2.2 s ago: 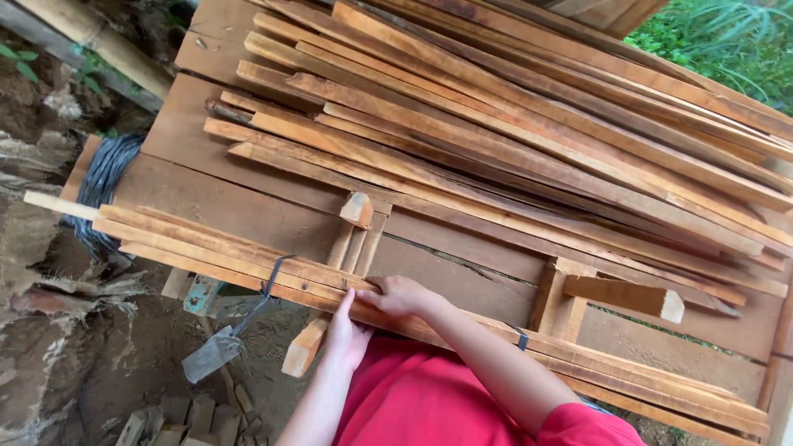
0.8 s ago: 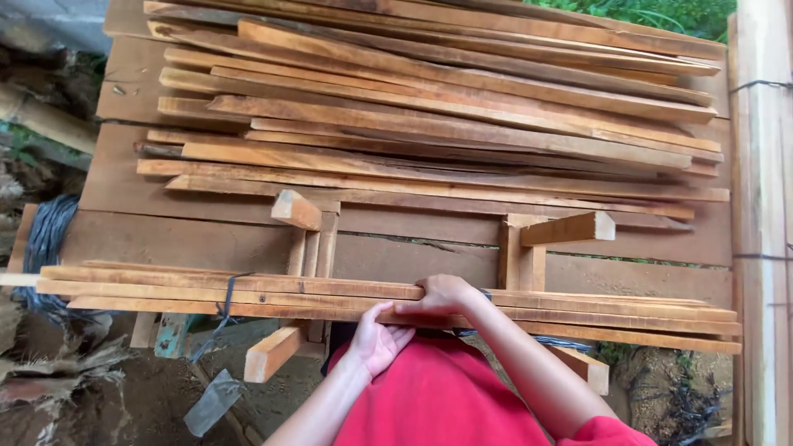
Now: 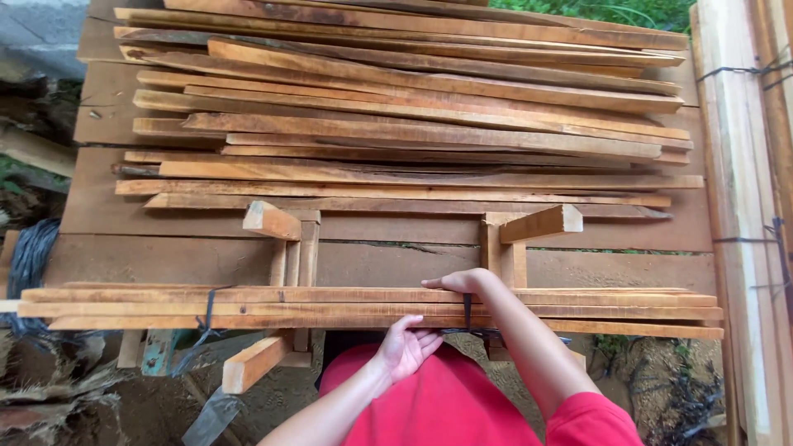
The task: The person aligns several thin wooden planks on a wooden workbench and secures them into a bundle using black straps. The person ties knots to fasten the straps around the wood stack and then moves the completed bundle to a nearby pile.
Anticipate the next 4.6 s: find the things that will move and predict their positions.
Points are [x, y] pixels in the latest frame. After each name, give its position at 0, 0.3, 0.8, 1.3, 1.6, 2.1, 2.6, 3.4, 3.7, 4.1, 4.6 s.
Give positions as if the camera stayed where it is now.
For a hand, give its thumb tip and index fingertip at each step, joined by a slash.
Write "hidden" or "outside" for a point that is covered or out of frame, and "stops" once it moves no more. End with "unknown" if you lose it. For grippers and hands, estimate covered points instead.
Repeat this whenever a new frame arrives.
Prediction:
left hand: [418, 319]/[438, 319] [420, 314]/[439, 321] [416, 314]/[437, 321] [398, 311]/[413, 316] [316, 320]/[333, 309] [322, 314]/[328, 307] [321, 314]/[330, 309] [319, 314]/[328, 311] [314, 320]/[333, 313] [312, 315]/[335, 305] [292, 306]/[319, 304]
right hand: [424, 283]/[444, 286] [423, 285]/[440, 292] [447, 329]/[448, 287] [445, 329]/[443, 282] [444, 328]/[442, 281] [444, 332]/[439, 285] [442, 333]/[438, 286] [442, 333]/[440, 288] [436, 327]/[438, 283] [426, 340]/[446, 274] [452, 324]/[456, 279]

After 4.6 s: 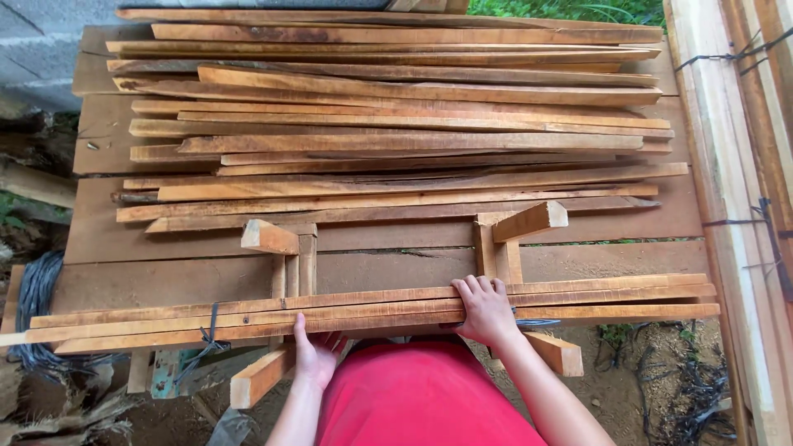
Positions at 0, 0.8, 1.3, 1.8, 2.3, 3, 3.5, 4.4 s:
strapped bundle of wooden planks: [374, 311] [375, 284] [379, 286] [399, 287] [531, 300] outside outside [781, 147]
left hand: [297, 317]/[323, 313] [270, 313]/[315, 293] [274, 295]/[303, 294] [274, 300]/[302, 309] [369, 307]/[378, 264] outside outside [786, 112]/[745, 110]
right hand: [455, 325]/[456, 281] [446, 297]/[454, 246] [447, 296]/[455, 251] [462, 299]/[467, 253] [627, 345]/[649, 272] outside outside [763, 251]/outside

